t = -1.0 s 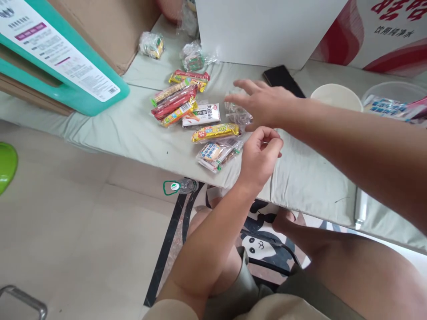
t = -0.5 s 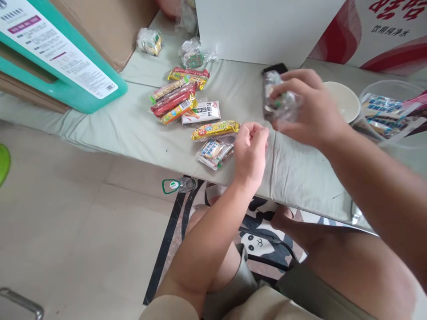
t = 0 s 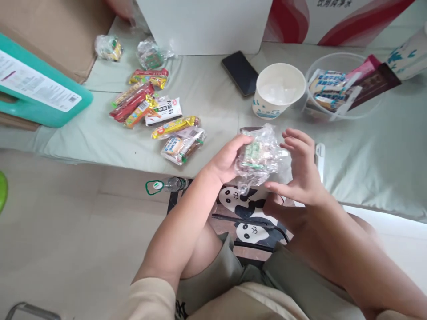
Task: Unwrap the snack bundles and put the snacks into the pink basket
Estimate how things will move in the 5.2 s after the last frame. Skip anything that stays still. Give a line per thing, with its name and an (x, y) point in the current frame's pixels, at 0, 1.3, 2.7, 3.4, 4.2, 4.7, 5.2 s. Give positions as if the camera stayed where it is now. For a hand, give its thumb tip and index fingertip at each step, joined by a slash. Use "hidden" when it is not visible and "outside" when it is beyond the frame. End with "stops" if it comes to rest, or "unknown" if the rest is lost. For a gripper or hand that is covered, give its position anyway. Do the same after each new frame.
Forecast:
brown and green snack bundle: hidden (275, 153) (255, 130) (238, 120) (270, 151) (259, 152) (266, 153)
clear plastic wrap sheet: hidden (276, 154) (258, 131) (241, 120) (273, 152) (262, 153) (269, 153)
white utility knife: (320, 162) (320, 162) (302, 125) (276, 145) (311, 144) (321, 145) (321, 145)
right hand: (260, 184)/(279, 140) (288, 156)/(284, 149) (313, 142)/(313, 136) (288, 156)/(279, 154) (328, 144)/(321, 144) (279, 167)/(271, 166) (295, 164)/(291, 167)

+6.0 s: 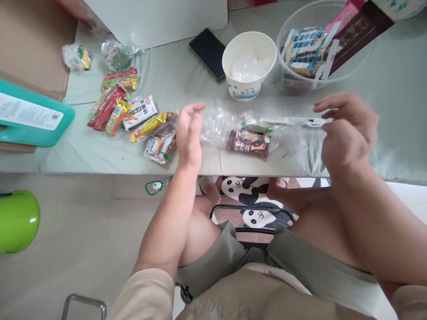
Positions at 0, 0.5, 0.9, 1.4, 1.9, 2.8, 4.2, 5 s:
brown and green snack bundle: (250, 140) (250, 140) (252, 140) (250, 141) (249, 134) (259, 118) outside outside
clear plastic wrap sheet: (246, 133) (241, 138) (235, 154) (247, 167) (234, 144) stops
left hand: (199, 112)/(202, 111) (210, 120)/(206, 121) (206, 128)/(204, 136) (232, 144)/(229, 154) (216, 158)/(218, 133) (221, 138)/(218, 131) (262, 134)/(260, 118) (263, 133)/(260, 118)
right hand: (320, 123)/(303, 114) (290, 141)/(284, 149) (271, 183)/(269, 188) (251, 152)/(244, 132) (252, 145)/(245, 122) (261, 132)/(257, 109) outside outside

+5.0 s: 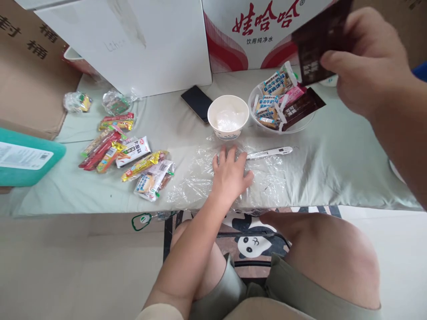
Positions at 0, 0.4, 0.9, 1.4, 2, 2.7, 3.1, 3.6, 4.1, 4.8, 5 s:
brown and green snack bundle: (320, 43) (299, 107) (299, 110) (294, 110) (302, 108) stops
clear plastic wrap sheet: (223, 178) (223, 178) (223, 178) (223, 178) (223, 178) (236, 187) (233, 183) (249, 187) (261, 188) stops
left hand: (247, 170)/(245, 156) (248, 169)/(245, 155) (249, 171)/(245, 154) (249, 170)/(246, 154) (239, 164)/(233, 146) (215, 216)/(226, 213) (218, 214)/(224, 211) (217, 224)/(226, 198) (220, 219)/(226, 226) (232, 206)/(234, 212) (229, 214)/(226, 224)
right hand: (311, 61)/(317, 54) (299, 118)/(304, 109) (298, 125)/(296, 116) (297, 120)/(295, 113) (254, 212)/(249, 202) (265, 220)/(261, 199) (274, 215)/(265, 213) (296, 198)/(295, 206) (316, 182)/(310, 187) (305, 173)/(302, 175) (304, 175)/(301, 176)

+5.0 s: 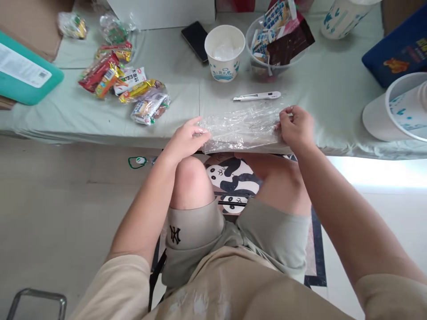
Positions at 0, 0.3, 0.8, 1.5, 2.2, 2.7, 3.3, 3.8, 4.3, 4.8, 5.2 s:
clear plastic wrap sheet: (242, 128) (239, 127) (236, 126) (241, 129) (257, 154) (266, 133) (269, 131) (259, 138) (239, 159) (246, 154) (245, 161)
left hand: (209, 136)/(206, 145) (200, 133)/(200, 142) (207, 126)/(201, 112) (209, 132)/(205, 133) (230, 166)/(236, 140) (247, 143)/(246, 151) (248, 141)/(239, 145) (232, 144)/(226, 137) unknown
right hand: (280, 115)/(277, 117) (279, 115)/(275, 117) (274, 114)/(276, 116) (240, 154)/(237, 143) (264, 155)/(262, 157) (284, 142)/(276, 152) (280, 142)/(293, 136) (284, 150)/(300, 140) (246, 152)/(249, 145) (260, 145)/(263, 138) (247, 159)/(245, 155)

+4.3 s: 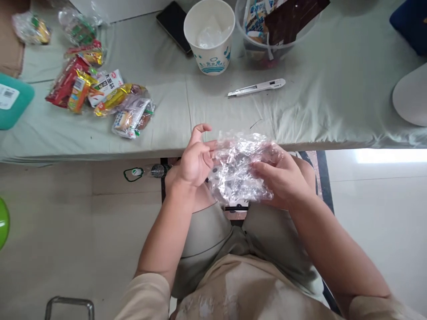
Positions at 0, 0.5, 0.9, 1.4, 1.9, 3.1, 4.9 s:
clear plastic wrap sheet: (242, 167) (250, 159) (249, 168) (252, 172) (249, 179) (263, 133) hidden
right hand: (250, 163)/(252, 150) (266, 151)/(268, 139) (251, 170)/(248, 163) (273, 160)/(265, 171) (263, 173)/(267, 160) (253, 135)/(263, 142) unknown

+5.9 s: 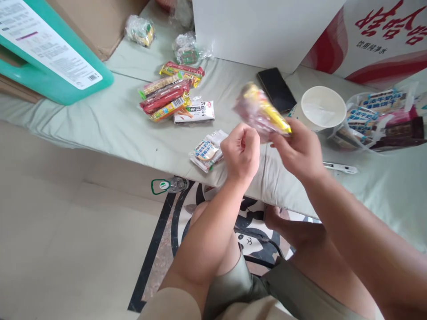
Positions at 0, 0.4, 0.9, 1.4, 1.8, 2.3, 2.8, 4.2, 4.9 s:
white utility knife: (339, 167) (339, 167) (329, 167) (348, 180) (328, 179) (335, 170) (363, 184) (363, 184) hidden
yellow and red snack bundle: (263, 112) (305, 143) (298, 149) (319, 155) (315, 145) (296, 152) (302, 161) (314, 166) (312, 166)
left hand: (255, 120)/(251, 145) (318, 153)/(299, 142) (317, 156)/(295, 142) (329, 163)/(319, 149) (328, 153)/(313, 137) (308, 134)/(294, 134) (312, 151)/(293, 145) (259, 133)/(258, 135) (284, 140)/(285, 141)
right hand: (268, 135)/(265, 129) (318, 163)/(304, 161) (329, 169)/(327, 166) (346, 168)/(330, 178) (314, 172)/(313, 187) (332, 171)/(325, 172) (317, 183)/(306, 173) (372, 184)/(354, 172) (339, 171)/(343, 154)

